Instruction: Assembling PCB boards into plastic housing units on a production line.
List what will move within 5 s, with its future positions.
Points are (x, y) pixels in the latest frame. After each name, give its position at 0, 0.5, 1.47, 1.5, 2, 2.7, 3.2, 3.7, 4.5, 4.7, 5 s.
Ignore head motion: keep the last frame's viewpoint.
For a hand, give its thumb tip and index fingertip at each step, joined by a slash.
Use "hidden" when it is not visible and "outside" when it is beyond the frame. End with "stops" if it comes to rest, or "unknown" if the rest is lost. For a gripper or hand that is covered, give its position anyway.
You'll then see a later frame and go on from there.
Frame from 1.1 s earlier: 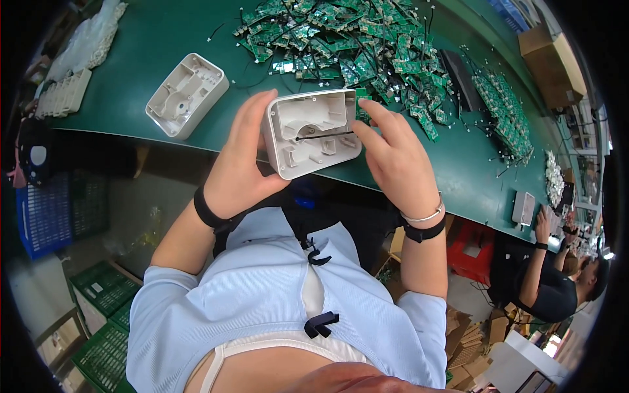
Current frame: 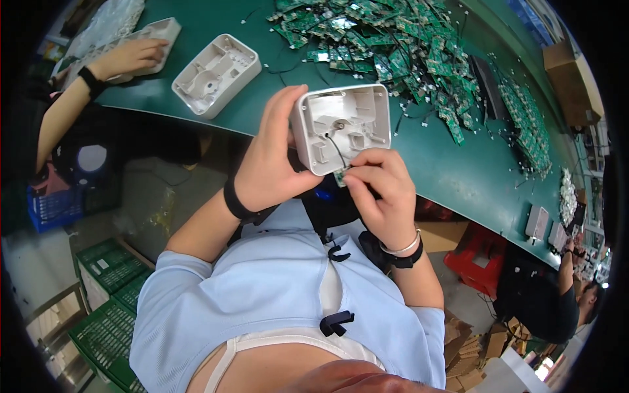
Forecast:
white plastic housing: (342, 128) (373, 152) (534, 216) (534, 215) (537, 219) stops
white plastic housing: (216, 76) (216, 76) (249, 90) (261, 95) (401, 152) (412, 157) (421, 163) (421, 159) stops
green circuit board with black wire: (341, 177) (357, 202) hidden hidden hidden hidden hidden hidden hidden hidden hidden
green circuit board with black wire: hidden hidden hidden hidden hidden (498, 175) (455, 153) (443, 151) (421, 188) (403, 198) (406, 196)
left hand: (322, 168)/(302, 87) (314, 185)/(299, 100) (228, 134)/(226, 122) (238, 145)/(237, 132) (360, 188)/(371, 185) (373, 188)/(391, 113) (383, 195)/(412, 122) (380, 200)/(402, 125) (374, 192)/(391, 114) (374, 192)/(384, 111) (372, 193)/(381, 110)
right hand: (343, 188)/(346, 170) (371, 198)/(369, 189) (529, 229)/(533, 221) (529, 220)/(533, 211) (488, 112)/(485, 103) (460, 189)/(464, 181) (425, 180)/(430, 172) (414, 179)/(421, 171) (425, 200)/(432, 198) (405, 207)/(414, 204) (403, 205)/(416, 197)

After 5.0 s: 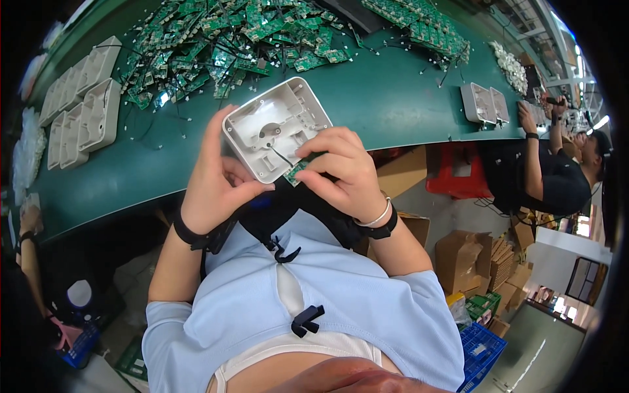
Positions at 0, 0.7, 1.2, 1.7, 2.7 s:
white plastic housing: (277, 129) (408, 107) (454, 102) stops
white plastic housing: (100, 114) (100, 114) (102, 113) (101, 105) (269, 129)
left hand: (267, 186)/(229, 109) (167, 160)/(121, 118) (117, 133)/(92, 124) (102, 130)/(93, 131) (250, 179)/(250, 166)
right hand: (301, 180)/(306, 166) (427, 144)/(423, 137) (466, 126)/(464, 118) (332, 27)/(330, 11) (392, 41)/(380, 34)

